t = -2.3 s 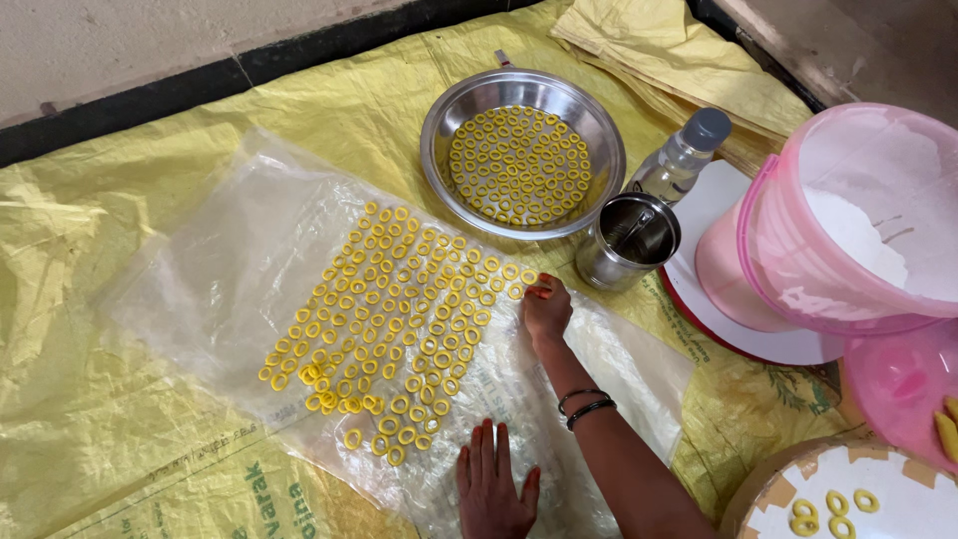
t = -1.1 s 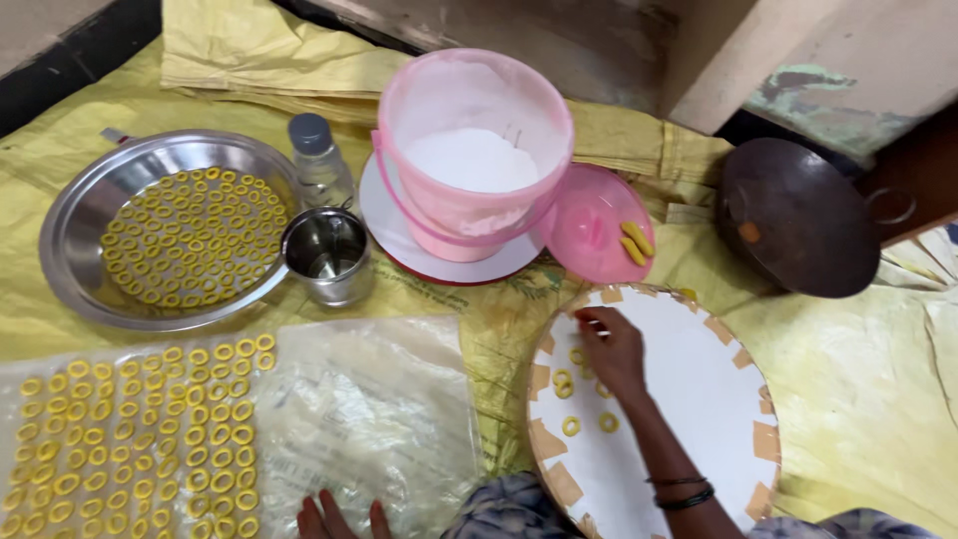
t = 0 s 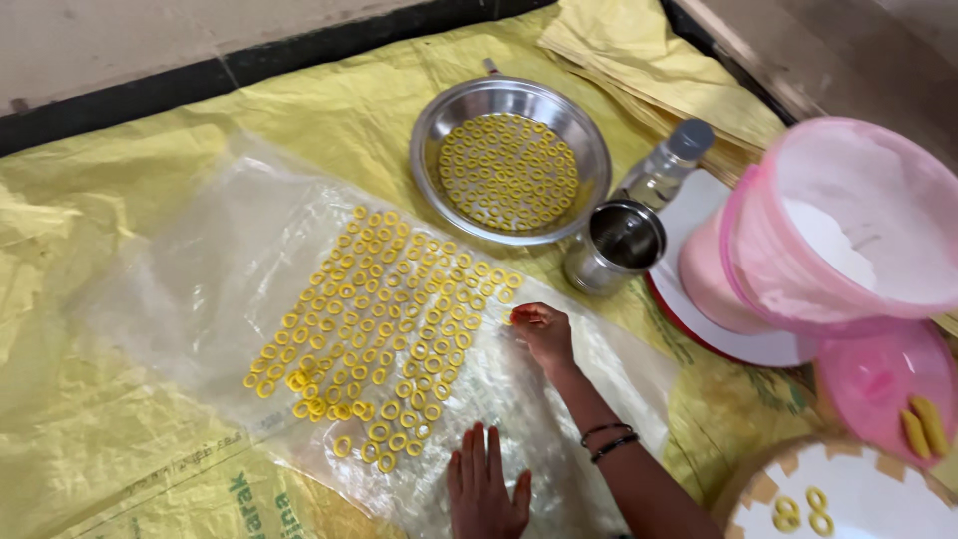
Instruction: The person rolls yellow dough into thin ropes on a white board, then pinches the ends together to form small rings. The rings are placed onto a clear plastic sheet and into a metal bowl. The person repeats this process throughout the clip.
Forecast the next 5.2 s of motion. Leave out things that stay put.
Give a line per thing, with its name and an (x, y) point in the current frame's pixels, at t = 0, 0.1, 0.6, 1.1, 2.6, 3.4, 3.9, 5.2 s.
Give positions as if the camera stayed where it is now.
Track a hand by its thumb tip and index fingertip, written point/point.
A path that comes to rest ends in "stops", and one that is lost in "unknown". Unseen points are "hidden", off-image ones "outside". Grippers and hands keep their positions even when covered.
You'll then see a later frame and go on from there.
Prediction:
yellow dough ring: (816, 499) (816, 499) (816, 499) (816, 499) (497, 321) stops
left hand: (525, 468)/(488, 429) (526, 470)/(488, 428) (524, 472)/(485, 431) (505, 458)/(472, 417) (531, 467)/(494, 425) (523, 471)/(491, 431) (529, 477)/(493, 434) (533, 477)/(494, 434)
right hand: (513, 319)/(513, 313) (505, 313)/(505, 308) (509, 313)/(508, 310) (826, 468)/(831, 457) (502, 319)/(500, 316) (746, 462)/(746, 449) (555, 367)/(549, 353) (516, 327)/(517, 314)

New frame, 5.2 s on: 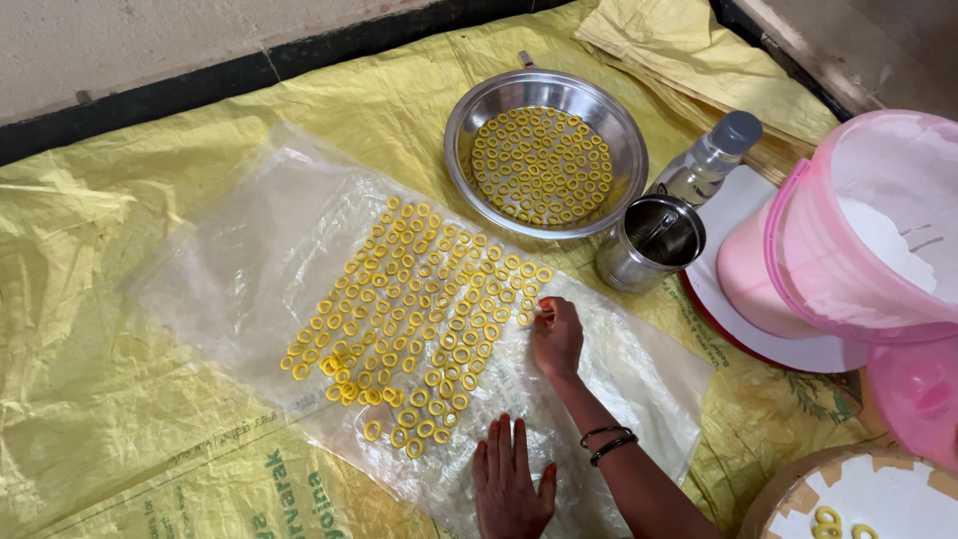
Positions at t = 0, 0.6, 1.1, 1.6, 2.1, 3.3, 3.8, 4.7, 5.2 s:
yellow dough ring: (864, 532) (864, 532) (864, 532) (864, 532) (814, 487) (534, 335) (516, 328) stops
left hand: (552, 465)/(514, 420) (556, 466)/(519, 423) (553, 464)/(519, 420) (535, 446)/(504, 407) (554, 459)/(525, 418) (558, 458)/(524, 416) stops
right hand: (540, 317)/(542, 304) (531, 325)/(537, 309) (562, 354)/(569, 337) (879, 533)/(882, 519) (811, 488)/(811, 481) (532, 337)/(534, 333) (511, 339)/(516, 326) (701, 426)/(703, 413) (831, 522)/(834, 504)

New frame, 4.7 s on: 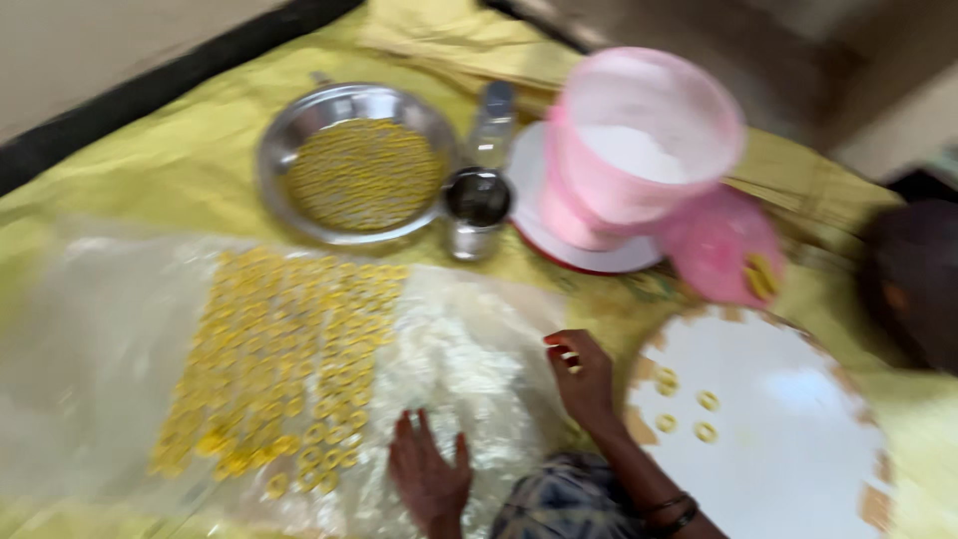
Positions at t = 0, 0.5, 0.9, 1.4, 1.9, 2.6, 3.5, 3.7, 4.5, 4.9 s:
yellow dough ring: (665, 376) (663, 375) (639, 365) (404, 356) (383, 351) stops
yellow dough ring: (666, 386) (666, 386) (666, 386) (666, 386) (666, 386) hidden (473, 372) (394, 372) (386, 370) (382, 368)
right hand: (553, 351)/(550, 341) (667, 382)/(666, 368) (639, 368)/(640, 358) (408, 355)/(411, 347) (394, 348)/(391, 341) (656, 361)/(651, 350) (488, 364)/(486, 359) (407, 367)/(406, 362) (451, 360)/(448, 352) (681, 377)/(679, 365)

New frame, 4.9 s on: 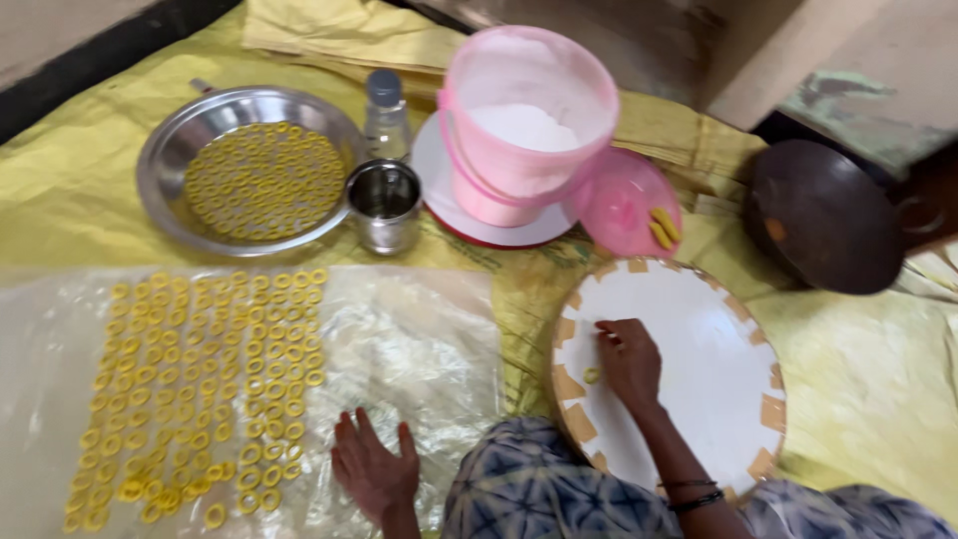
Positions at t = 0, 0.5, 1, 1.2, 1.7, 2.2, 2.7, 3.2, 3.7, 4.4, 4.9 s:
yellow dough ring: (623, 349) (616, 345) (354, 397) (326, 392) stops
right hand: (603, 336)/(600, 325) (621, 345)/(624, 337) (362, 392)/(362, 386) (337, 388)/(340, 381) (346, 381)/(351, 367) (344, 375)/(343, 364) (341, 370)/(337, 363) (345, 391)/(339, 383) (347, 391)/(346, 383) (402, 388)/(406, 378) (653, 362)/(651, 353)

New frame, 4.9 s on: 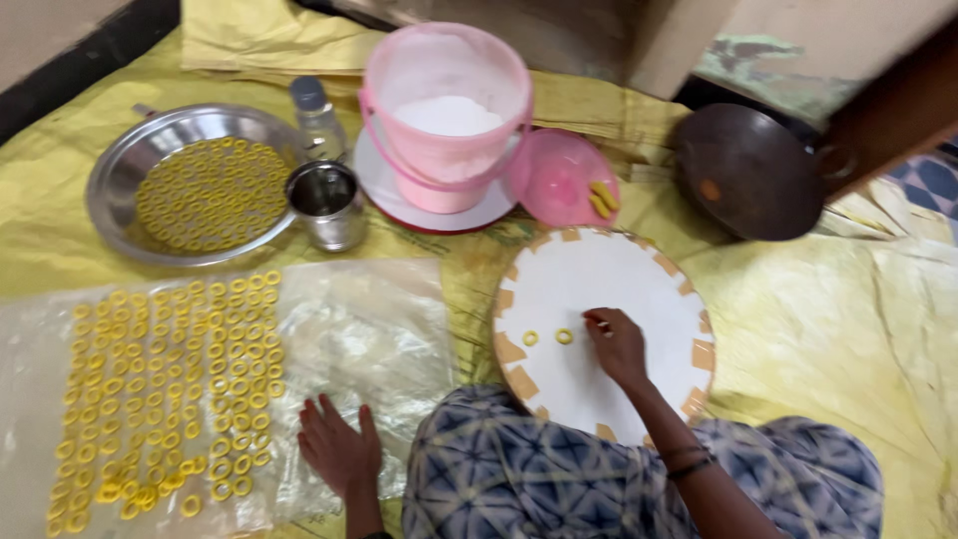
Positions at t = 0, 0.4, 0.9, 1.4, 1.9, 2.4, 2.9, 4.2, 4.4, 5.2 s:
yellow dough ring: (564, 337) (568, 340) (397, 357) (278, 402) (266, 414) (266, 414) (266, 414) hidden hidden hidden
yellow dough ring: (530, 338) (530, 338) (530, 338) (530, 338) (530, 338) (537, 335) (543, 333) (290, 420) hidden hidden
left hand: (365, 407)/(319, 395) (377, 411)/(330, 396) (387, 418)/(345, 406) (396, 426)/(350, 412) (390, 422)/(344, 411) (389, 414)/(350, 399) (389, 416)/(349, 402) (395, 429)/(354, 409) (397, 415)/(356, 398) (372, 379)/(346, 364)
right hand: (589, 321)/(588, 313) (571, 335)/(572, 329) (420, 345)/(419, 341) (303, 392)/(304, 388) (312, 388)/(312, 382) (525, 303)/(523, 295) (548, 327)/(548, 323) (309, 409)/(306, 404) (381, 377)/(386, 378) (709, 305)/(709, 299)

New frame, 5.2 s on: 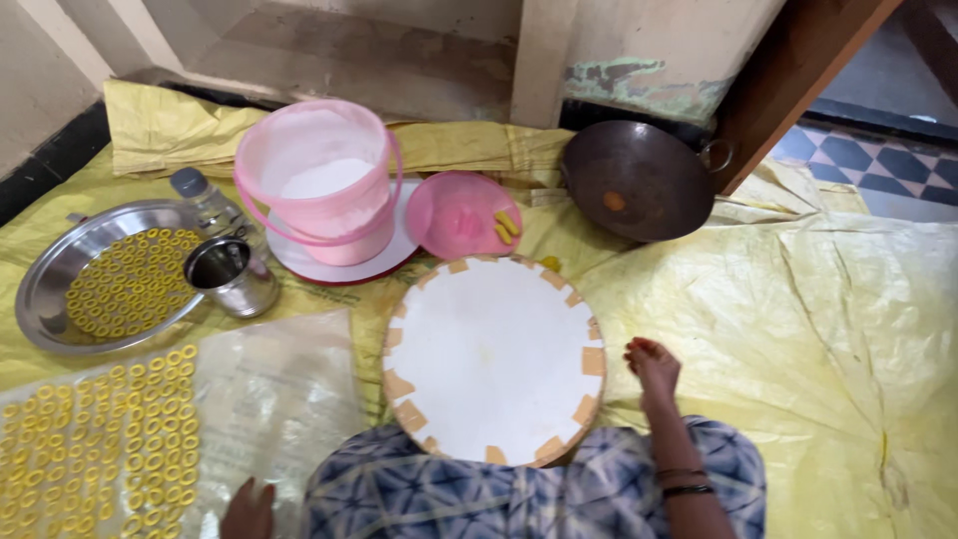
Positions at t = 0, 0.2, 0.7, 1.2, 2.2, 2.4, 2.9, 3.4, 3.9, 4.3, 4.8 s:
short yellow dough stick: (503, 234) (503, 234) (503, 234) (503, 234) (503, 234) (503, 234) (503, 234) (503, 234) (507, 228) (505, 231) (521, 310)
left hand: (281, 461)/(259, 447) (270, 446)/(256, 439) (497, 379)/(470, 341) (568, 338)/(545, 294) (543, 381)/(500, 335) (542, 376)/(499, 329) (532, 393)/(492, 350) (509, 306)/(493, 289) (513, 237)/(500, 236) (504, 239)/(496, 236) (498, 306)/(494, 308)
right hand: (633, 343)/(633, 335) (627, 335)/(624, 329) (606, 331)/(602, 329) (590, 351)/(607, 327) (596, 362)/(616, 345) (596, 362)/(613, 350) (598, 365)/(612, 354) (591, 368)/(606, 354) (595, 359)/(600, 355) (601, 359)/(601, 358) (605, 343)/(602, 345)

